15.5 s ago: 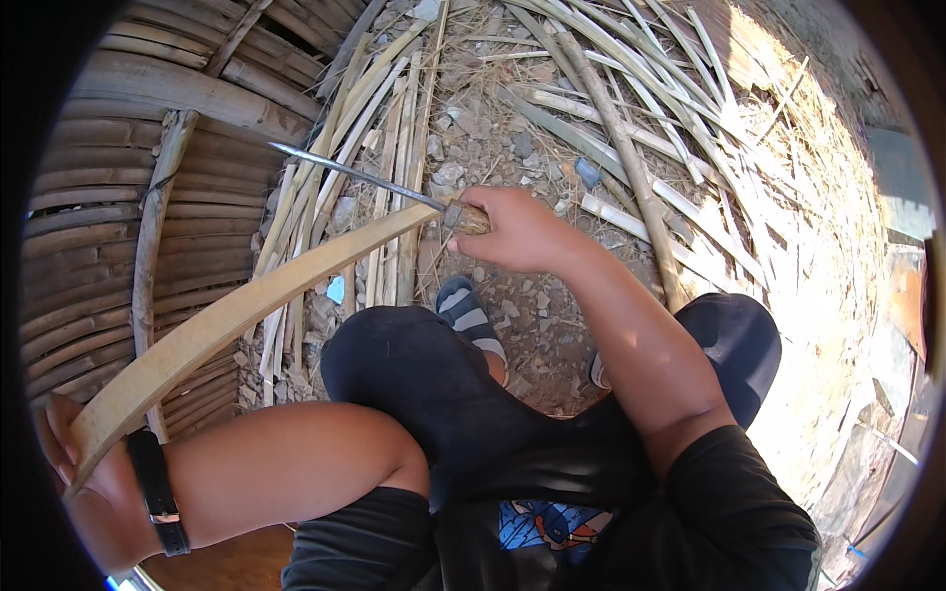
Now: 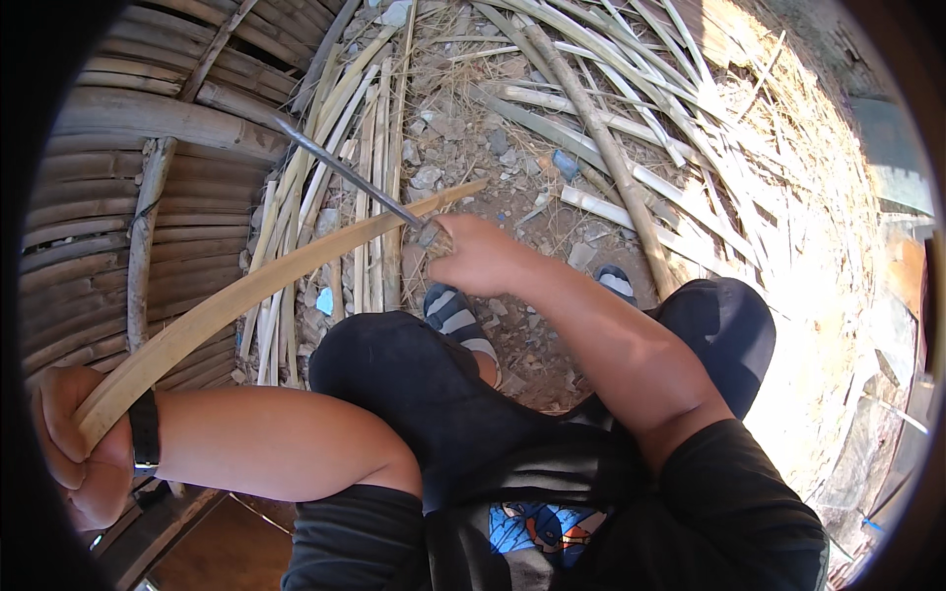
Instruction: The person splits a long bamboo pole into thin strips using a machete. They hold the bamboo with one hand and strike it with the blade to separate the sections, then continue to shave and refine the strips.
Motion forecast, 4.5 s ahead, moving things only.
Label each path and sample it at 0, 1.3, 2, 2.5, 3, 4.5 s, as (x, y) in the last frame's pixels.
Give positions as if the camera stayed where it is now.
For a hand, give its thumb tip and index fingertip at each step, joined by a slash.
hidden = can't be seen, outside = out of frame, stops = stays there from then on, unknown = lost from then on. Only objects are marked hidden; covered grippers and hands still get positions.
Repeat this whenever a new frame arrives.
machete with wooden handle: (377, 194) (336, 209) (432, 185) (351, 199) (394, 197) (332, 231)
right hand: (433, 268)/(432, 231) (416, 272)/(413, 235) (461, 261)/(465, 235) (417, 262)/(417, 230) (436, 272)/(436, 267) (404, 317)/(400, 312)

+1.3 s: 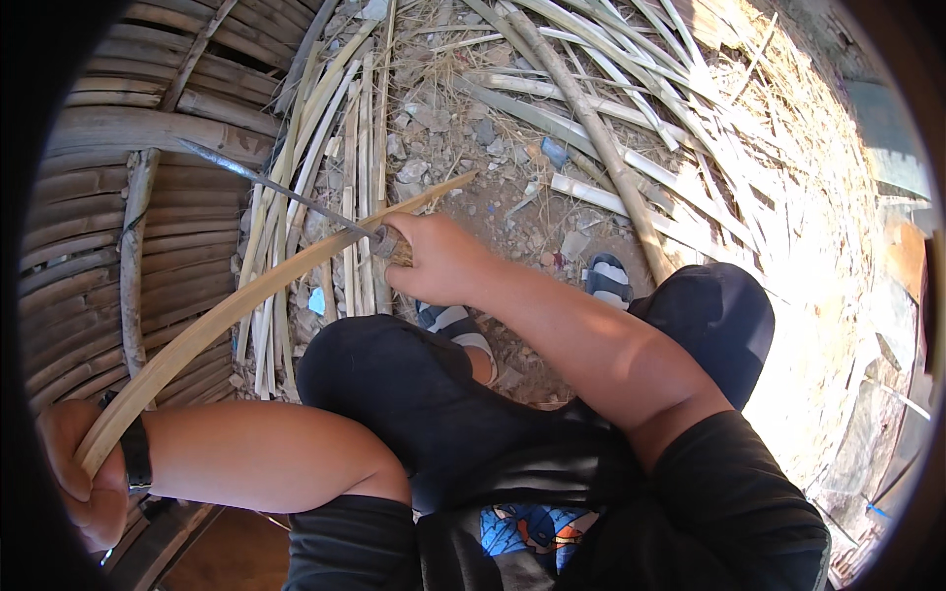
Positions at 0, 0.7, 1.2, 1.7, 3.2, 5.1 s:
machete with wooden handle: (318, 208) (417, 179) (333, 198) (374, 193) (307, 233) (418, 185)
smooth pale yellow bamboo strip: hidden hidden hidden hidden (236, 287) (244, 267)
right hand: (401, 269)/(397, 231) (448, 255)/(452, 228) (403, 259)/(402, 226) (420, 269)/(420, 264) (385, 319)/(381, 314) (450, 264)/(456, 242)

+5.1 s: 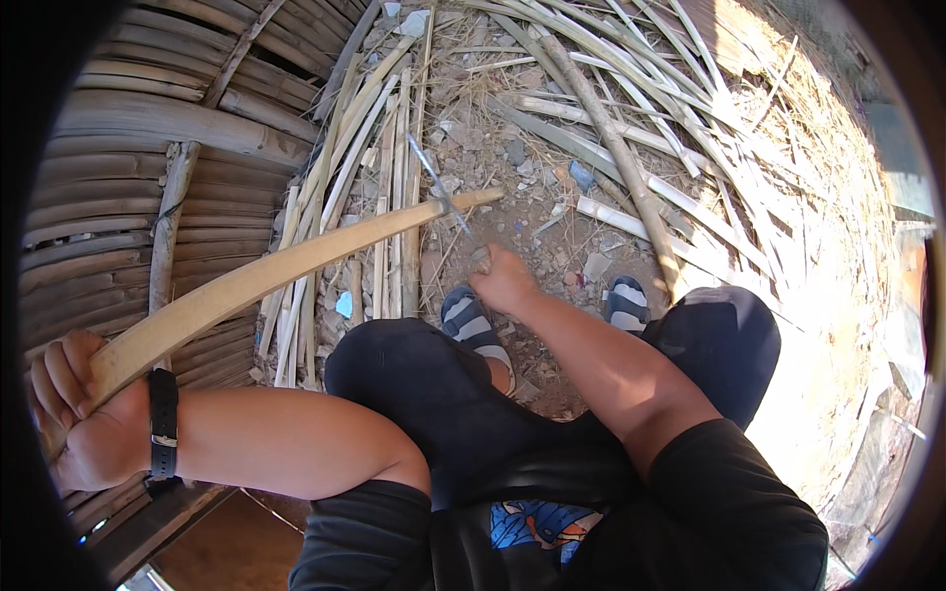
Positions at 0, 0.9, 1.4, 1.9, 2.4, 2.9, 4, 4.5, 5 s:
machete with wooden handle: (449, 202) (401, 208) (540, 70) (891, 157) (869, 148) (811, 77) (777, 105) (772, 110) (772, 113)
smooth pale yellow bamboo strip: (281, 267) (282, 262) (281, 261) (438, 23) (348, 114) (284, 205) stops
right hand: (477, 278)/(483, 258) (444, 285)/(455, 260) (518, 135)/(529, 134) (851, 133)/(852, 143) (832, 137)/(835, 146) (772, 75)/(782, 92) (753, 101)/(759, 117) (756, 109)/(757, 119) (750, 112)/(753, 132)

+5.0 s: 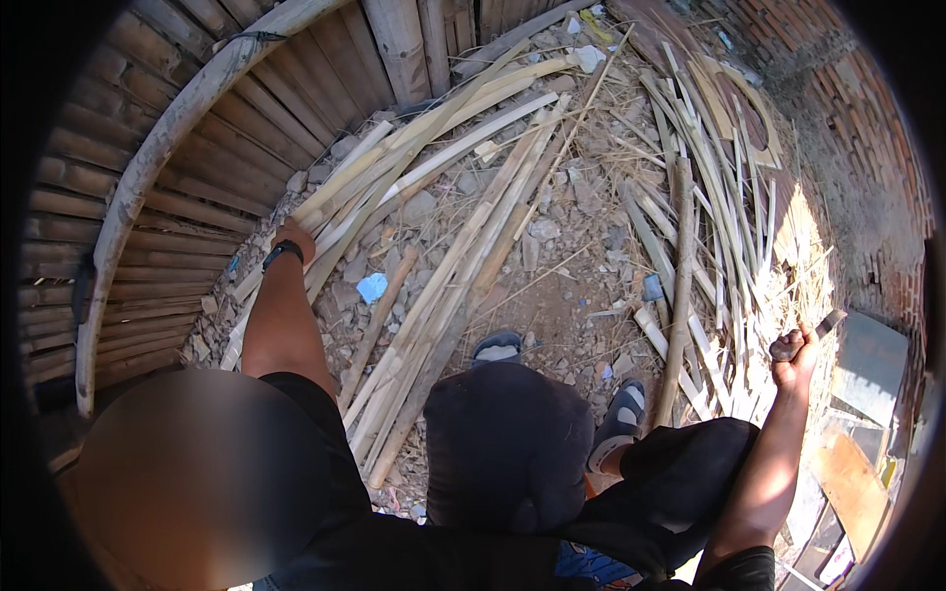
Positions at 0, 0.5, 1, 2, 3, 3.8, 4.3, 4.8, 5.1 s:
machete with wooden handle: (816, 332) (812, 324) (811, 316) (819, 291) (775, 221) (829, 241) (771, 241) (581, 247) (576, 251)
tan bamboo strip with a node: (355, 189) (354, 183) (285, 214) (674, 265) (699, 242) (826, 327) (794, 325) (827, 335) (682, 268)
left hand: (306, 236)/(291, 223) (317, 243)/(314, 234) (332, 202)/(338, 179) (781, 339)/(777, 332) (793, 398)/(805, 389) unknown
right hand: (803, 322)/(798, 337) (800, 316)/(798, 323) (796, 310)/(793, 322) (759, 341)/(778, 330) (739, 312)/(744, 296) (769, 309)/(782, 278) (732, 325)/(731, 301) (584, 330)/(589, 308) (575, 345)/(581, 318)

